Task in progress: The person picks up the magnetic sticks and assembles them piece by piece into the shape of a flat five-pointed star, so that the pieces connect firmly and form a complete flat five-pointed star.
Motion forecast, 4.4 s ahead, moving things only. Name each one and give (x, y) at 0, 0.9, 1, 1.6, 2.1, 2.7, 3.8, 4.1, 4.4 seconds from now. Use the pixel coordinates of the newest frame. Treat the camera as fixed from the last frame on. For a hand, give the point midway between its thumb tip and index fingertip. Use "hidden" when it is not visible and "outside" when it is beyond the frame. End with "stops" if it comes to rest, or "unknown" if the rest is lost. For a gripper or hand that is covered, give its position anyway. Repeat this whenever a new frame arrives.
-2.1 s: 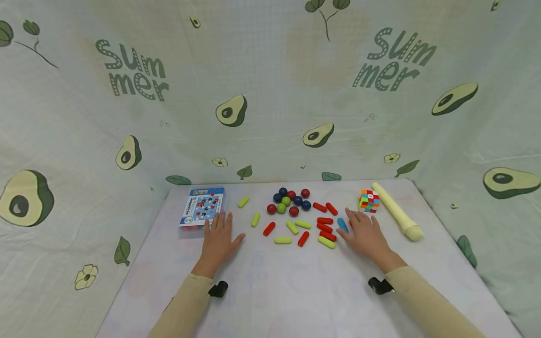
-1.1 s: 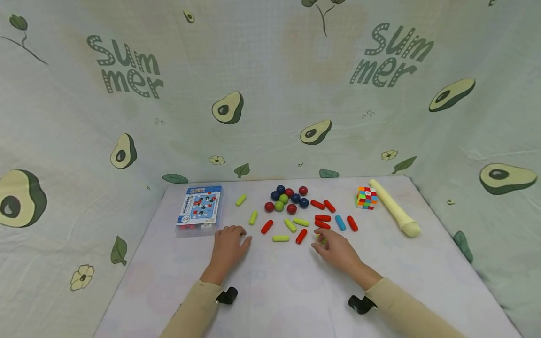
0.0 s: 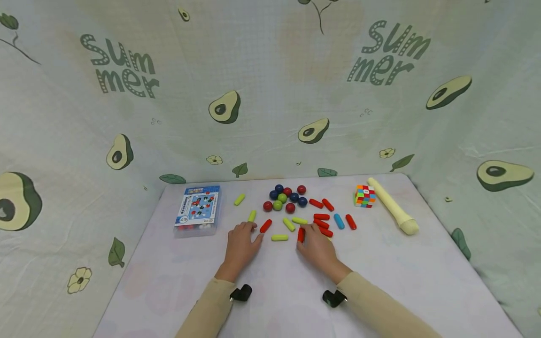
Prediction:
red magnetic stick: (301, 235) (304, 239) (304, 239) (304, 240) (305, 241) (305, 241) (307, 244) stops
red magnetic ball: (267, 207) (267, 207) (267, 207) (268, 205) (269, 206) (267, 209) (292, 232) (294, 234) (296, 236)
left hand: (260, 233) (260, 212) (263, 210) (268, 206) (270, 208) (270, 211) (295, 235) (298, 238) (300, 240)
right hand: (302, 238) (304, 242) (304, 243) (303, 244) (304, 245) (305, 246) (307, 249) stops

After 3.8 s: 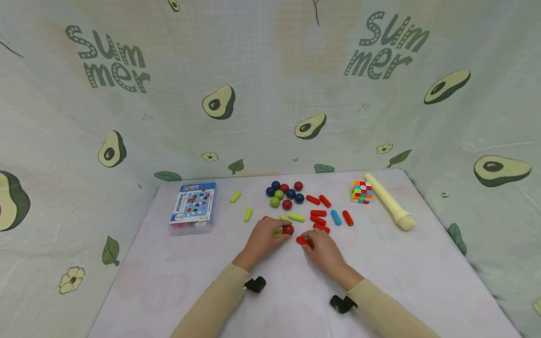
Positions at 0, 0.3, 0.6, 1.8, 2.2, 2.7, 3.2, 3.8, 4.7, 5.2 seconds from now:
left hand: (292, 233) (295, 235) (297, 238) (283, 236) (281, 239) (283, 242) (286, 244) (288, 244) (295, 238) (295, 238)

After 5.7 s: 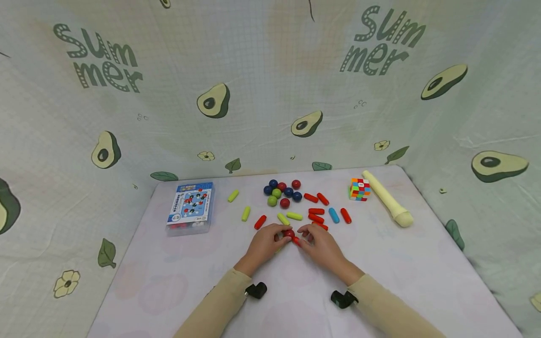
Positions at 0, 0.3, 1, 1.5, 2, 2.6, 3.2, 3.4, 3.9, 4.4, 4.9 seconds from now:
dark blue magnetic ball: (297, 196) (297, 196) (297, 196) (297, 196) (297, 197) (298, 201) (305, 213) (307, 220) (311, 235) (314, 246) (312, 253)
right hand: (300, 240) (302, 230) (302, 199) (300, 196) (298, 198) (299, 202) (305, 217) (308, 225) (312, 239) (315, 251) (313, 259)

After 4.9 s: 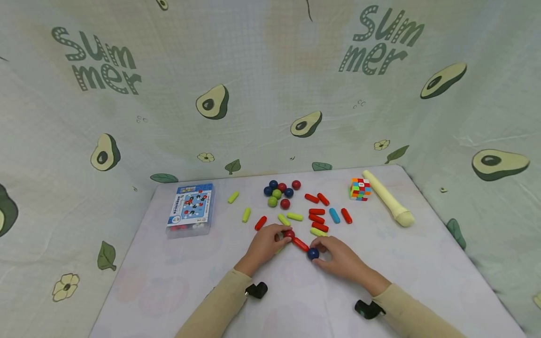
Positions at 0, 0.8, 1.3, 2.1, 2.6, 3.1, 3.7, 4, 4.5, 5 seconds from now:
lime green magnetic ball: (272, 202) (272, 202) (272, 202) (272, 202) (272, 202) (272, 202) (273, 201) (272, 203) (272, 214) (267, 237)
left hand: (293, 238) (292, 237) (292, 237) (284, 235) (274, 217) (271, 202) (275, 202) (274, 204) (275, 216) (271, 240)
right hand: (313, 259) (310, 255) (301, 243) (290, 238) stops

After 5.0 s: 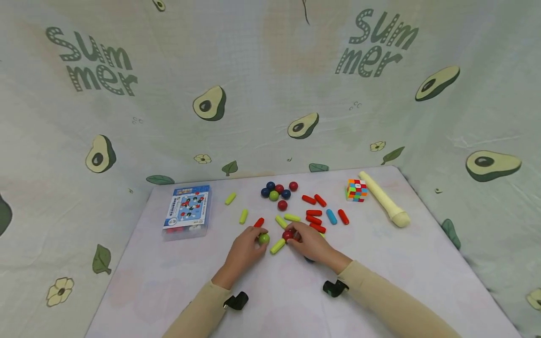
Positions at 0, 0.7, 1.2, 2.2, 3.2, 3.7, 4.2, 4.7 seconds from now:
lime green magnetic ball: (264, 238) (266, 254) (266, 254) (262, 254) stops
left hand: (268, 242) (270, 258) (270, 258) (266, 259) (271, 246) (282, 235) stops
right hand: (288, 239) (288, 239) (296, 244) (305, 256) (301, 241) (288, 228) stops

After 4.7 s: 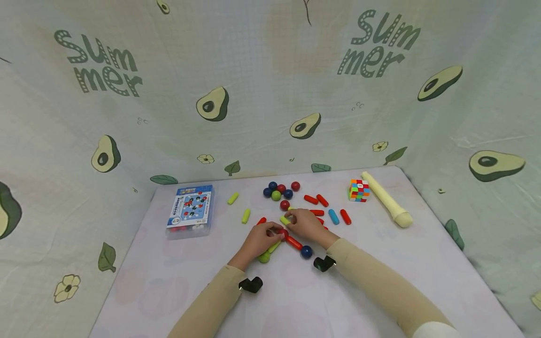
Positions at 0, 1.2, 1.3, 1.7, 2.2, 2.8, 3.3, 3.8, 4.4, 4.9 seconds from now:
lime green magnetic stick: (286, 222) (299, 225) (301, 226) (312, 235) (315, 247) (311, 252) (313, 258) stops
left hand: (285, 235) (283, 229) (283, 229) (283, 229) (283, 229) (284, 229) (274, 245) (271, 252) (259, 232) (259, 231)
right hand: (287, 224) (299, 228) (302, 229) (313, 239) (318, 252) (315, 255) (308, 245) stops

